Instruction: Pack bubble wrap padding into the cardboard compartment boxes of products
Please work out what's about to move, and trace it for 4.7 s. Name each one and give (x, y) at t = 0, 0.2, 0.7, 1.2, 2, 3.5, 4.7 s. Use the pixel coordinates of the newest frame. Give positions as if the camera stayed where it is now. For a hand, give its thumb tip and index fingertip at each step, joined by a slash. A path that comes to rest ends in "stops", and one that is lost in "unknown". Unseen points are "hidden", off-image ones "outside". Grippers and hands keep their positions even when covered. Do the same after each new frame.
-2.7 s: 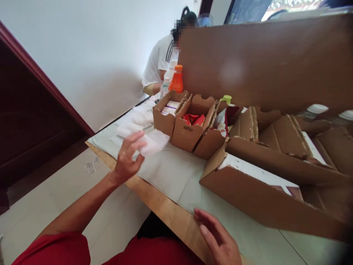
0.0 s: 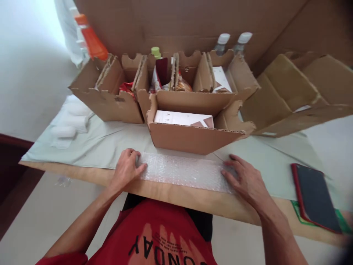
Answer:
bubble wrap strip: (185, 172) (186, 178) (137, 171) (135, 154) (135, 156) (132, 177) (220, 120)
left hand: (143, 162)/(141, 157) (137, 165)/(139, 166) (133, 130)/(134, 120) (125, 179)/(128, 162) (129, 180)/(133, 165) (126, 177)/(131, 165) (147, 174)/(152, 169)
right hand: (223, 167)/(221, 163) (226, 176)/(228, 178) (142, 209)/(134, 202) (150, 168)/(143, 164) (144, 173)/(138, 173) (141, 175)/(137, 173) (224, 112)/(224, 115)

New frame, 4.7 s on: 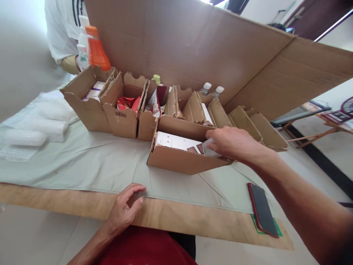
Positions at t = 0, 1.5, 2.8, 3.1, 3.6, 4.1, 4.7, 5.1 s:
bubble wrap strip: (210, 148) (188, 154) (263, 194) (250, 173) hidden hidden hidden hidden
cardboard box with white carton: (185, 151) (154, 148) (252, 172) (244, 157) (233, 136) (232, 133) stops
cardboard box with white carton: (212, 114) (212, 114) (212, 114) (212, 114) (212, 114) (215, 121) (252, 207) (253, 211)
left hand: (141, 196)/(146, 191) (130, 172)/(123, 160) (223, 180)/(215, 165) (220, 178)/(214, 165) (218, 176)/(213, 165) (222, 174)/(222, 168) (179, 189)/(179, 171) (199, 196)/(198, 171)
right hand: (213, 143)/(213, 145) (184, 176)/(184, 157) (222, 209)/(241, 201) (217, 191)/(233, 180) (211, 167)/(219, 154) (213, 141)/(212, 126) (286, 262)/(278, 247) (250, 243)/(253, 231)

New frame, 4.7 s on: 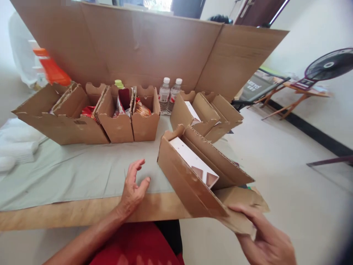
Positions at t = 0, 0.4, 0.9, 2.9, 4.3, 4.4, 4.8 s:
bubble wrap strip: hidden hidden hidden (14, 176) (166, 189) (160, 182) (139, 181)
cardboard box with white carton: (201, 175) (208, 179) (137, 141) (129, 138) stops
left hand: (146, 178)/(144, 161) (164, 179)/(163, 158) (113, 162)/(104, 150) outside/(7, 174) (110, 189)/(115, 185) (103, 186)/(106, 185) (94, 182)/(92, 169)
right hand: (231, 215)/(227, 205) (213, 210)/(221, 200) (155, 156)/(158, 150) unknown

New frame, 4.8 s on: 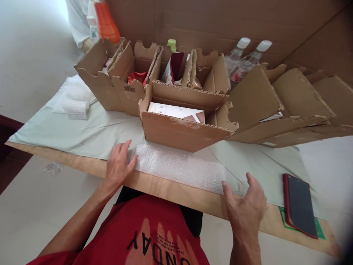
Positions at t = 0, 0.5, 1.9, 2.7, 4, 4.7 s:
bubble wrap strip: (179, 167) (181, 166) (134, 166) (131, 147) (131, 157) (138, 163)
left hand: (136, 155)/(134, 142) (153, 153)/(151, 152) (111, 171)/(128, 158) (122, 169)/(119, 151) (122, 171)/(124, 157) (133, 175)/(135, 164)
right hand: (223, 179)/(242, 170) (191, 180)/(189, 169) (144, 194)/(140, 188) (145, 171)/(136, 169) (139, 167)/(132, 163) (142, 171)/(141, 166)

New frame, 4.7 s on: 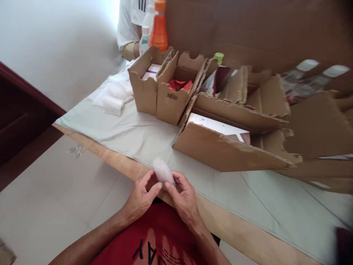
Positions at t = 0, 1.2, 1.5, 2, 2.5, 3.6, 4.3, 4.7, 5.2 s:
bubble wrap strip: (163, 172) (264, 147) (261, 148) (250, 161) (306, 190) (275, 192) hidden hidden hidden
cardboard box with white carton: (232, 138) (232, 138) (232, 138) (223, 143) (271, 166) (328, 167) (331, 130) stops
cardboard box with orange snack bag: (265, 92) (265, 92) (265, 92) (265, 92) (265, 92) (265, 92) (265, 92) (254, 109) (268, 150)
left hand: (158, 183)/(160, 172) (181, 184)/(189, 180) (177, 179)/(183, 175) (186, 159)/(182, 142) (203, 174)/(196, 151) (248, 175)/(243, 158) (245, 178)/(239, 159) (235, 163)/(232, 150) (189, 174)/(186, 153)
right hand: (168, 181)/(165, 175) (272, 143)/(265, 139) (298, 146)/(290, 145) (241, 180)/(239, 178) (281, 209)/(275, 202) (279, 201)/(277, 202) (270, 165)/(266, 159) (247, 123)/(240, 118) unknown

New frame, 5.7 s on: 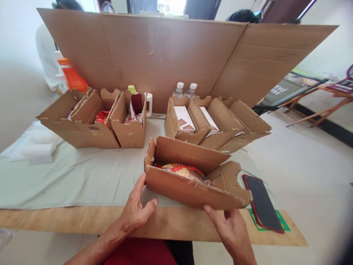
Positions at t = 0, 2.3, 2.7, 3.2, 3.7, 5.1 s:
bubble wrap strip: hidden (20, 145) (119, 205) (148, 202) (160, 205) (155, 196)
cardboard box with orange snack bag: (193, 177) (206, 152) stops
left hand: (154, 197)/(149, 172) (23, 160)/(33, 156) (118, 190)/(119, 192) (135, 191)/(136, 184) (124, 199)/(126, 188) (113, 187)/(111, 183)
right hand: (205, 202)/(209, 190) (130, 206)/(124, 198) (120, 226)/(127, 192) (181, 203)/(184, 193) (198, 199)/(200, 198) (190, 195)/(193, 191)

